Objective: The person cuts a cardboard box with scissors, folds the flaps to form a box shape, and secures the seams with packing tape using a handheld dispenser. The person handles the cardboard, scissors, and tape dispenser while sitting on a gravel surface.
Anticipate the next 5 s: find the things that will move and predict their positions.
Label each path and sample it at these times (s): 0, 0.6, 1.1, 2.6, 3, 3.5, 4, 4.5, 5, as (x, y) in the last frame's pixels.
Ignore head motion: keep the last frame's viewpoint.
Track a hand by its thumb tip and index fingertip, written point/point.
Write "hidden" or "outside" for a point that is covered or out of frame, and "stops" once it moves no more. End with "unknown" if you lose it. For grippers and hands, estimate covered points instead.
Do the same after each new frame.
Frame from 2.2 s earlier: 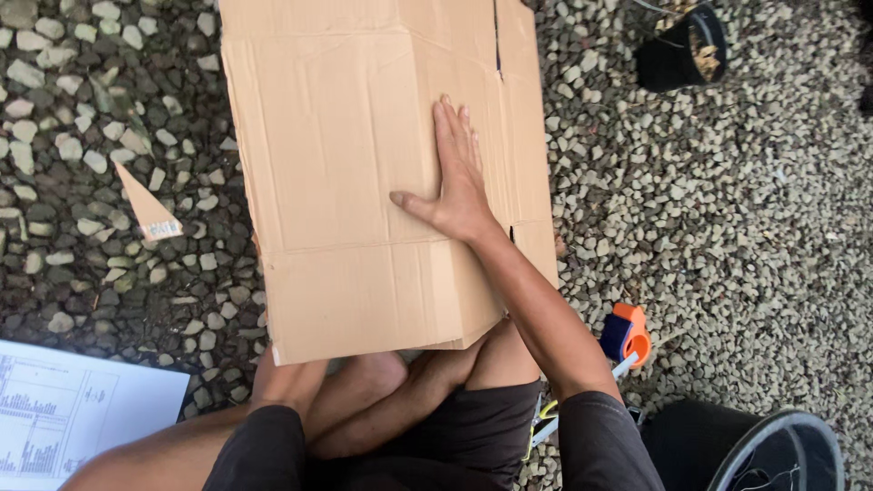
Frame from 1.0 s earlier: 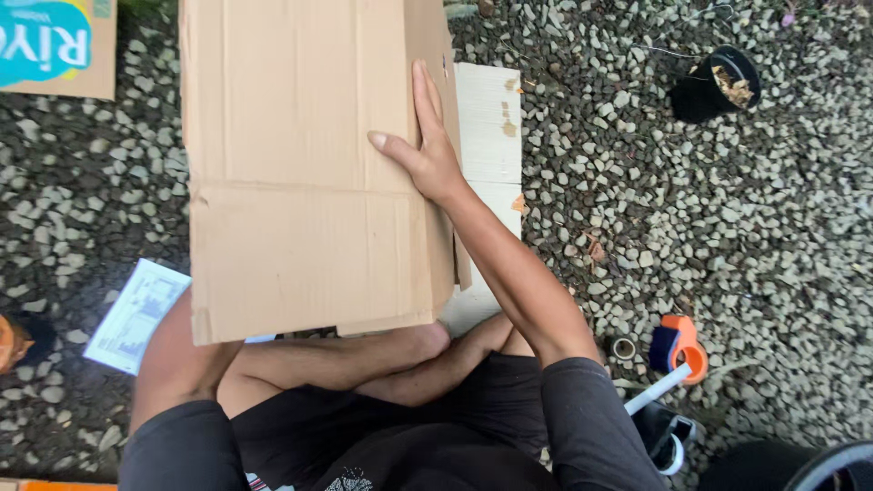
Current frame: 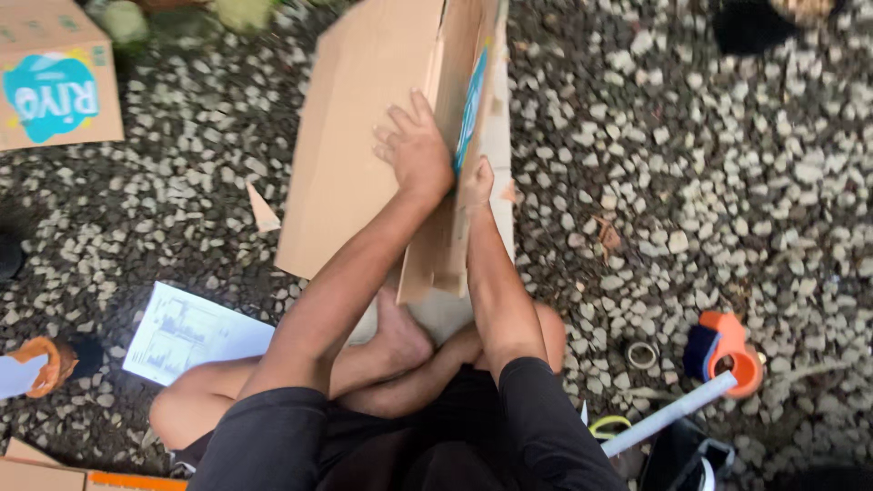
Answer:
large brown Riyo Water cardboard box: (396, 136) (443, 173) (442, 188) (428, 198) (420, 199) (410, 196) (443, 181) (425, 184) (421, 184)
left hand: (424, 132)/(407, 85) (499, 184)/(487, 132) (502, 193)/(499, 151) (332, 171)/(313, 171) (312, 175)/(301, 171) (301, 178)/(281, 171) (447, 164)/(439, 125) (356, 139)/(329, 106) (345, 143)/(318, 112)
right hand: (466, 142)/(454, 112) (531, 149)/(511, 135) (593, 204)/(573, 199) (471, 183)/(501, 162) (454, 192)/(489, 170) (443, 192)/(481, 173) (449, 193)/(478, 177) stops

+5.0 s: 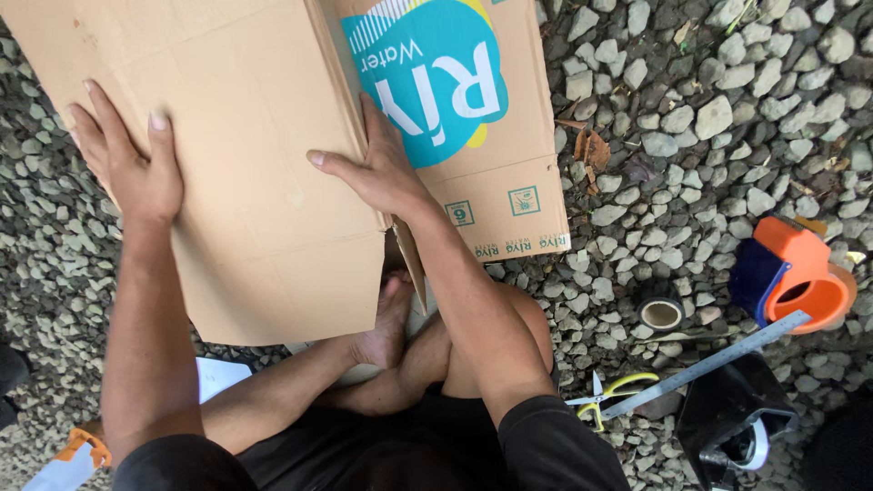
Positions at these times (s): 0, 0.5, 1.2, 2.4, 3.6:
large brown Riyo Water cardboard box: (293, 136) (297, 148) (308, 192) (284, 199) (276, 129)
left hand: (157, 127)/(88, 96) (125, 187)/(170, 174) (126, 208)/(167, 181) (99, 208)/(141, 186) (100, 87)/(104, 71)
right hand: (313, 162)/(370, 94) (314, 146)/(368, 102) (339, 147)/(366, 115) (290, 92)/(317, 85) outside/(301, 1)

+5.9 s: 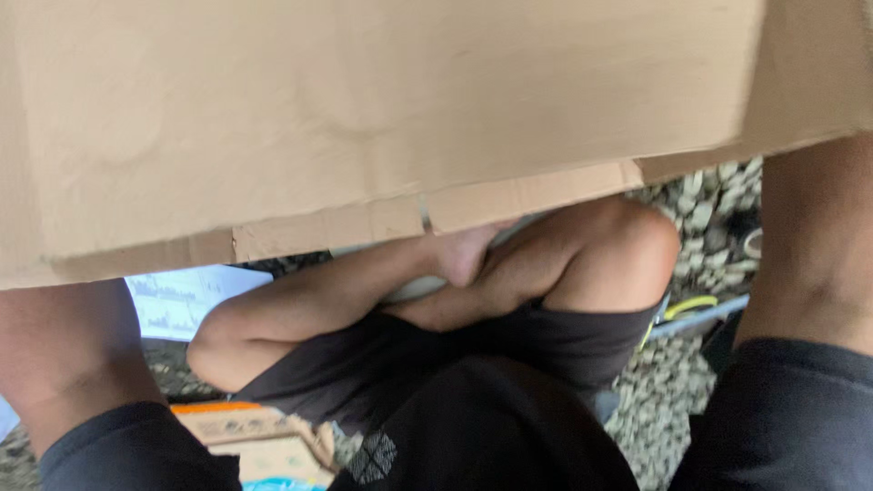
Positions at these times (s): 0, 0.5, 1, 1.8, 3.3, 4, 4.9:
large brown Riyo Water cardboard box: (409, 102) (415, 85) (400, 44) (383, 21) (413, 5) outside outside
left hand: (499, 213)/(526, 242) (515, 206)/(535, 239) (155, 21)/outside (158, 69)/(181, 52) (359, 15)/outside (324, 32)/outside (300, 51)/outside

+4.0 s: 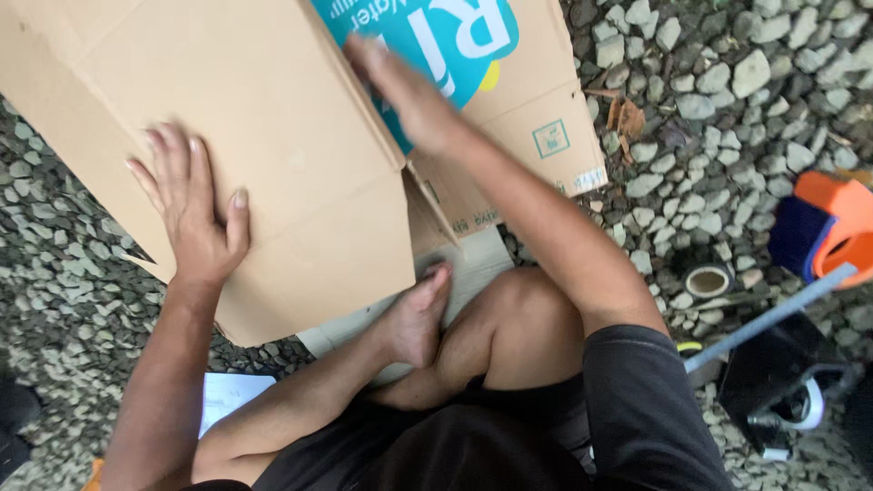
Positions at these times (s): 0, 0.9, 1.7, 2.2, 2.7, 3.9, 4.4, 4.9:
large brown Riyo Water cardboard box: (293, 130) (293, 97) (297, 113) (290, 138) (312, 126) (311, 79) (315, 70) (310, 66)
left hand: (240, 193)/(196, 141) (224, 210)/(208, 161) (229, 204)/(213, 156) (226, 207)/(210, 158) (224, 209)/(209, 161) outside unknown
right hand: (376, 60)/(352, 35) (346, 139)/(344, 80) (502, 67)/(554, 1) (471, 102)/(498, 39) (350, 184)/(369, 123) (353, 162)/(379, 77) (341, 166)/(342, 83) (340, 168)/(342, 86)

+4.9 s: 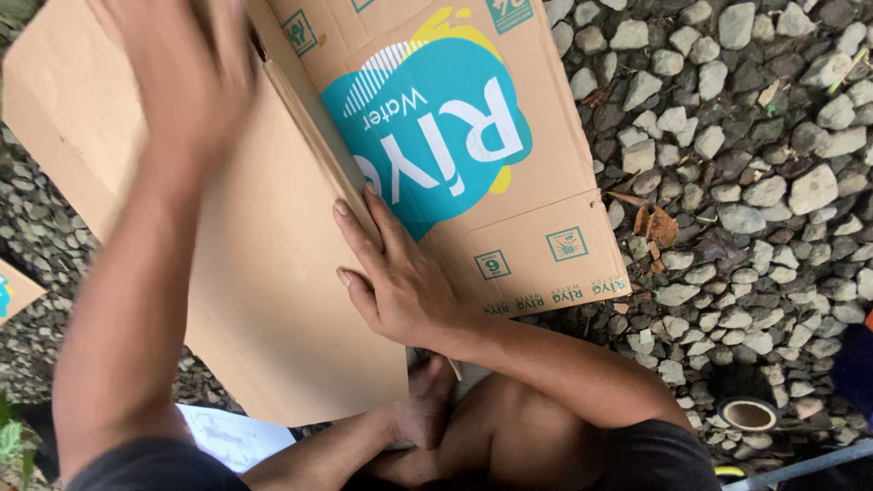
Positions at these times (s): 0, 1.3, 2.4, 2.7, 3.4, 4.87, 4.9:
large brown Riyo Water cardboard box: (314, 184) (344, 215) (331, 230) (293, 235) (253, 225) (239, 246) (237, 246)
left hand: (239, 19)/outside (344, 227)/(280, 139) (348, 224)/(290, 135) (346, 222)/(292, 132) (358, 208)/(300, 120) (134, 154)/(127, 103) (119, 158)/(124, 101)
right hand: (343, 274)/(345, 202) (539, 159)/(594, 114) (462, 176)/(418, 171) (425, 208)/(386, 190) (400, 214)/(379, 173) (325, 223)/(367, 128) (324, 222)/(365, 128)

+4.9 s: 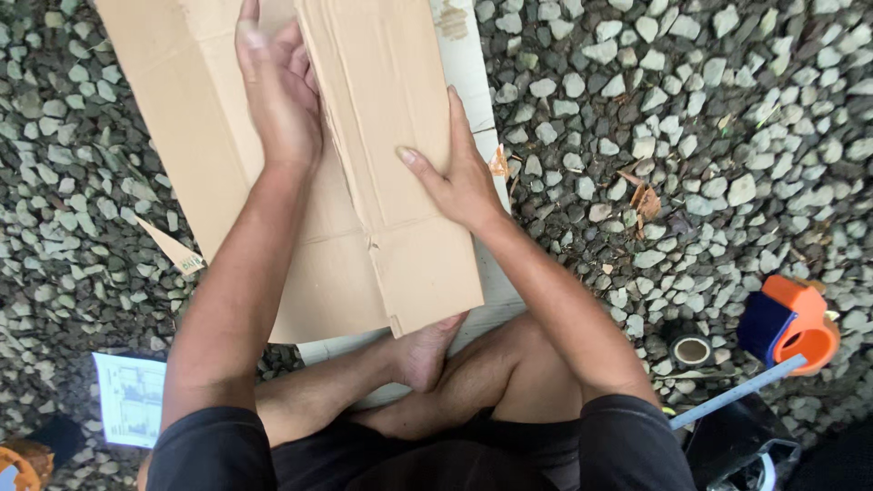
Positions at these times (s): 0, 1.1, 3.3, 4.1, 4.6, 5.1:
large brown Riyo Water cardboard box: (321, 157) (313, 161) (351, 188) (327, 208) (423, 214) (324, 234)
left hand: (264, 42)/(263, 1) (286, 100)/(254, 50) unknown
right hand: (405, 154)/(457, 87) (369, 164)/(414, 79) (394, 133)/(497, 59) (410, 105)/(463, 69) unknown

